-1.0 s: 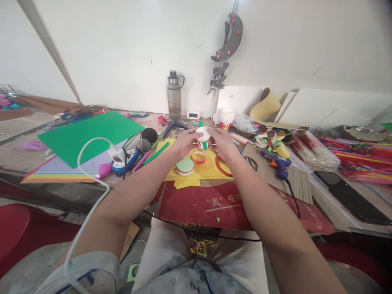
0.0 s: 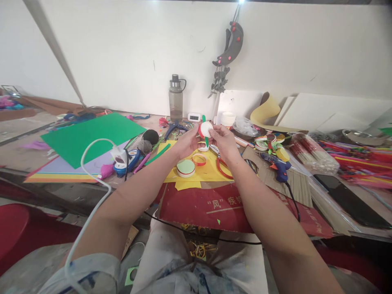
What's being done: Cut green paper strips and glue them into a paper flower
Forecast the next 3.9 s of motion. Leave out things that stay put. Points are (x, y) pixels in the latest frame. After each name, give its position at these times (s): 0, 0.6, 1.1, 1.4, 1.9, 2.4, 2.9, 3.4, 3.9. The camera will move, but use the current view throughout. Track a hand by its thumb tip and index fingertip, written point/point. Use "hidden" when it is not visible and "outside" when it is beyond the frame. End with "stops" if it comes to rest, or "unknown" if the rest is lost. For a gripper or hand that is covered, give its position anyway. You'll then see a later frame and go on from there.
yellow and red paper disc with green strips: (204, 130) (201, 131) (200, 129) (199, 130) (201, 132) (202, 130) (201, 130) (201, 130) (191, 127)
white round cap: (206, 129) (204, 129) (201, 127) (201, 127) (204, 129) (205, 128) (208, 125) (210, 124) (205, 142)
left hand: (201, 121)/(209, 126) (199, 120)/(206, 127) (196, 118)/(205, 124) (195, 118)/(205, 124) (197, 119)/(207, 124) (196, 122)/(208, 123) (195, 123)/(207, 126) (195, 122)/(207, 124) (182, 121)/(194, 120)
right hand: (206, 128)/(210, 130) (203, 134)/(205, 120) (202, 132)/(206, 118) (204, 132)/(207, 118) (202, 134)/(204, 122) (202, 133)/(205, 122) (207, 128)/(210, 121) (208, 127)/(212, 120) (202, 145)/(206, 141)

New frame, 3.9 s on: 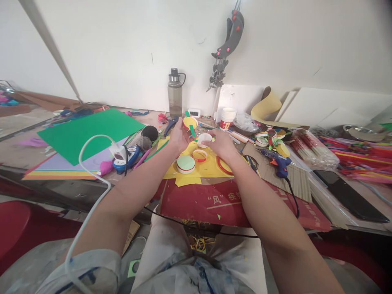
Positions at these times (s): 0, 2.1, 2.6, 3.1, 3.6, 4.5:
yellow and red paper disc with green strips: (190, 123) (198, 124) (201, 124) (203, 125) (195, 123) (200, 124)
white round cap: (205, 138) (204, 146) stops
blue hot glue gun: (280, 161) (292, 146) (247, 105) (242, 113) (236, 118) (227, 125)
left hand: (182, 117)/(194, 116) (191, 116)/(202, 120) (195, 117)/(202, 117) (198, 119)/(204, 120) (187, 112)/(200, 117) (193, 115)/(202, 119)
right hand: (202, 142)/(206, 137) (284, 158)/(288, 152) (235, 122)/(246, 115) (228, 129)/(239, 114) unknown

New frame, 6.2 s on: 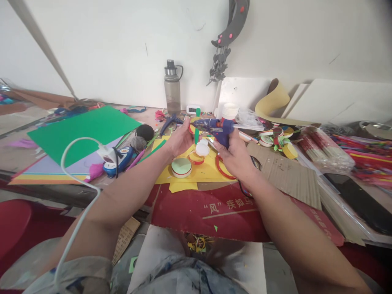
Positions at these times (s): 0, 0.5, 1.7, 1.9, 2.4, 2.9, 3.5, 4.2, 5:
yellow and red paper disc with green strips: (195, 127) (197, 128) (191, 117) (191, 117) (190, 117) (190, 116) (190, 116) (190, 117) (192, 120)
left hand: (188, 112)/(204, 118) (188, 112)/(204, 122) (182, 108)/(191, 111) (181, 107)/(190, 111) (180, 105)/(191, 109) (181, 105)/(191, 109) (179, 105)/(190, 108) (180, 106)/(191, 109) (180, 109)/(195, 110)

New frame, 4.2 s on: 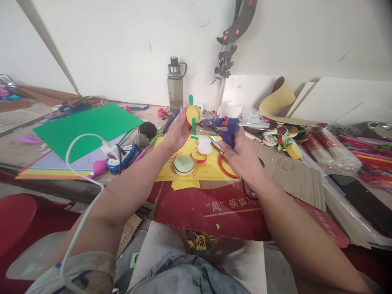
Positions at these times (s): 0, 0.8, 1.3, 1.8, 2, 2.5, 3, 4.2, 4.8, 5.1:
yellow and red paper disc with green strips: (193, 114) (195, 118) (197, 123) (198, 127) (200, 126) (199, 127) (198, 122) (199, 120) (197, 117) (196, 116)
blue hot glue gun: (226, 127) (223, 127) (222, 128) (227, 126) (230, 125) (228, 127) (225, 127) (234, 124) (229, 126) (228, 126)
left hand: (183, 103)/(194, 106) (183, 107)/(198, 108) (185, 106)/(206, 116) (187, 108)/(206, 117) (190, 107)/(206, 117) (188, 106)/(206, 116) (187, 106)/(205, 114) (192, 109)/(201, 114) (189, 108)/(197, 112) (187, 107)/(196, 110)
right hand: (219, 142)/(218, 126) (215, 141)/(215, 126) (215, 140)/(215, 128) (218, 137)/(219, 125) (220, 136)/(223, 123) (218, 137)/(221, 124) (216, 139)/(215, 126) (224, 134)/(229, 124) (223, 139)/(224, 126) (222, 140)/(222, 127)

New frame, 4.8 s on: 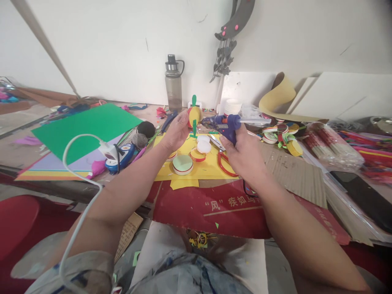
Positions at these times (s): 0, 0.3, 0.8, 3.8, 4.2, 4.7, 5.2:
yellow and red paper disc with green strips: (195, 116) (194, 115) (194, 115) (191, 114) (200, 119) stops
white round cap: (204, 145) (204, 145) (204, 145) (202, 141) (213, 120) (209, 123) (207, 124)
blue hot glue gun: (227, 124) (226, 124) (226, 125) (288, 160) stops
left hand: (186, 106)/(195, 110) (185, 106)/(194, 109) (185, 105)/(194, 108) (178, 100)/(193, 105) (195, 111)/(203, 114) (201, 119)/(206, 114) (200, 123)/(207, 114)
right hand: (221, 137)/(223, 124) (220, 138)/(220, 125) (219, 138)/(221, 124) (199, 145)/(200, 142) (206, 127)/(215, 112) (204, 128)/(208, 111) (200, 130)/(204, 111)

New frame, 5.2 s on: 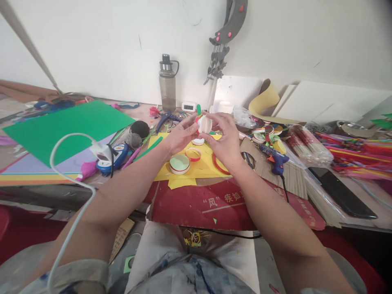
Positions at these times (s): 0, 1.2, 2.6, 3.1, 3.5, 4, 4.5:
yellow and red paper disc with green strips: (198, 121) (201, 129) (203, 126) (203, 127) (205, 129) stops
left hand: (198, 123)/(204, 115) (194, 112)/(208, 122) (207, 133)/(205, 127) (207, 130)/(205, 129) (200, 123)/(205, 128) stops
right hand: (198, 130)/(201, 112) (203, 127)/(199, 118) (205, 128)/(208, 127) (205, 126)/(207, 125) (208, 122)/(208, 126) (208, 122)/(210, 125) (205, 125)/(208, 126)

